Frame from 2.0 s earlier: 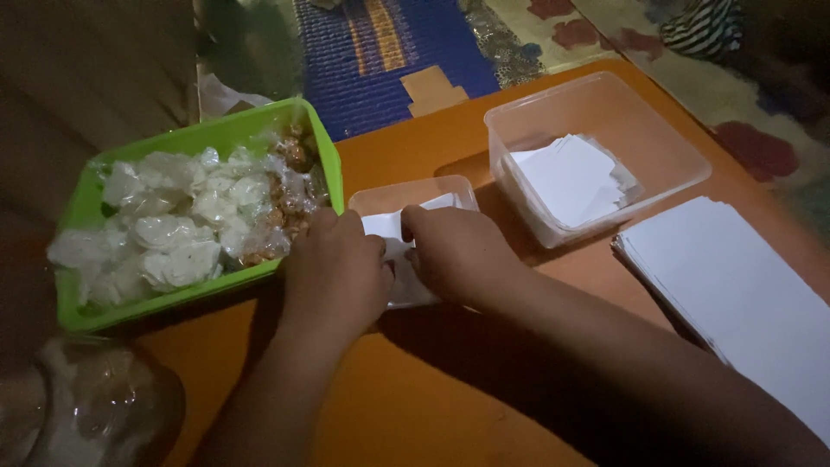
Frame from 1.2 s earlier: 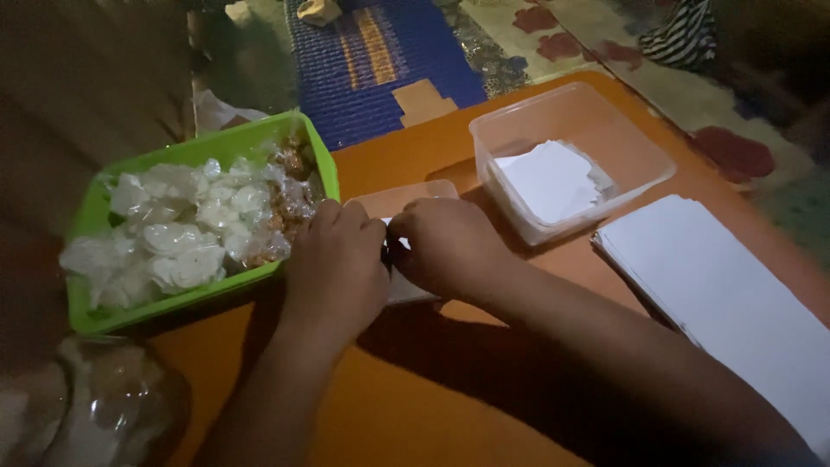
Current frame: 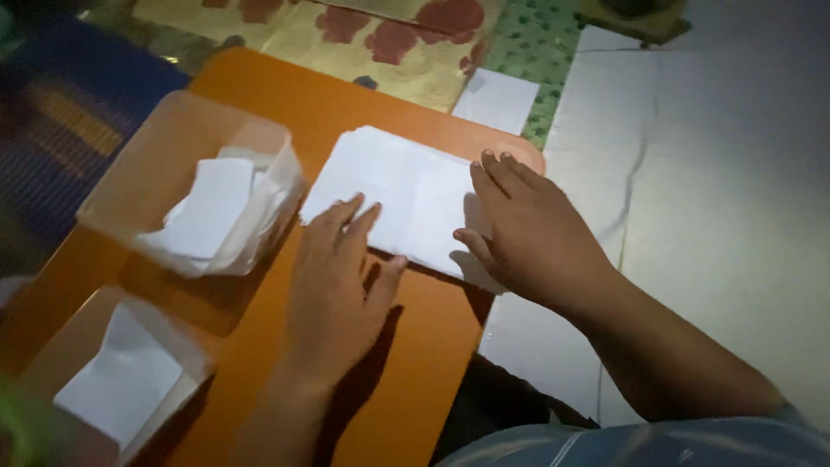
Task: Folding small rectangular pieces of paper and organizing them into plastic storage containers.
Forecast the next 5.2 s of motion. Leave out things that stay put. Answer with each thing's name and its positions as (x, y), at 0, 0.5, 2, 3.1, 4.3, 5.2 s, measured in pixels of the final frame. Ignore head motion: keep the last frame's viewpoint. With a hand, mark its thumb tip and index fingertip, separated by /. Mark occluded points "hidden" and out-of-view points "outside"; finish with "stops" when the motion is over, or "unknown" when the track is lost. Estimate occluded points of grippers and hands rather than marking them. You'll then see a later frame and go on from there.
rectangular white paper sheet: (418, 205) (418, 205) (423, 205) (423, 210) (310, 422) outside
left hand: (399, 257)/(378, 209) (425, 246)/(398, 203) (399, 234)/(406, 202) (404, 235)/(388, 195) (233, 447)/(204, 431) outside
right hand: (461, 243)/(476, 166) (477, 230)/(473, 213) (477, 223)/(473, 215) (461, 213)/(454, 211) (405, 420)/(337, 297) outside

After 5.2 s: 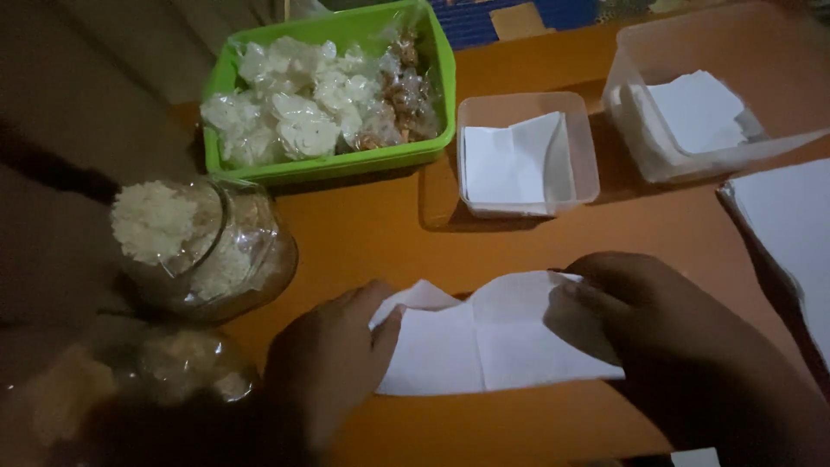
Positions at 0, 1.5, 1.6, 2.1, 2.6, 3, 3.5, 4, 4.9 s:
rectangular white paper sheet: (477, 337) (483, 317) (478, 318) (476, 317) (484, 317) (483, 319) (485, 311) (488, 307) (487, 287)
left hand: (397, 315)/(382, 313) (464, 359)/(454, 282) (457, 357)/(442, 281) (421, 360)/(406, 276) (393, 390)/(393, 306) (389, 401)/(391, 349) (384, 343)/(389, 337) (396, 345)/(402, 338) (407, 330)/(395, 308)
right hand: (560, 287)/(572, 322) (529, 349)/(544, 265) (536, 355)/(548, 266) (585, 335)/(576, 276) (572, 351)/(559, 306) (575, 343)/(595, 361) (572, 343)/(545, 325) (563, 351)/(554, 299) (567, 315)/(566, 272)

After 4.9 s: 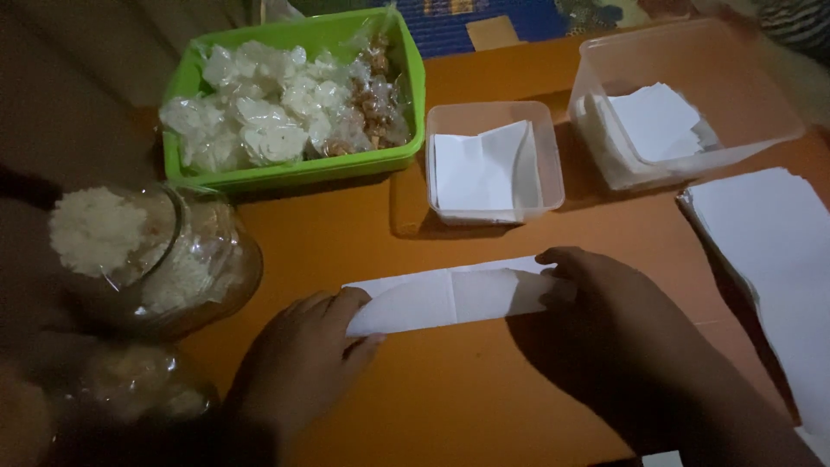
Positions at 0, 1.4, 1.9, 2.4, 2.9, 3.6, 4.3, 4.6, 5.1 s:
left hand: (375, 341)/(363, 318) (459, 401)/(459, 323) (459, 401)/(460, 322) (458, 402)/(459, 324) (458, 403)/(459, 327) (476, 411)/(471, 322) (375, 417)/(333, 334) (369, 372)/(327, 310) (382, 304)/(355, 280)
right hand: (533, 323)/(533, 279) (530, 328)/(497, 288) (491, 388)/(460, 325) (526, 398)/(523, 312) (571, 367)/(575, 287) (482, 387)/(473, 307) stops

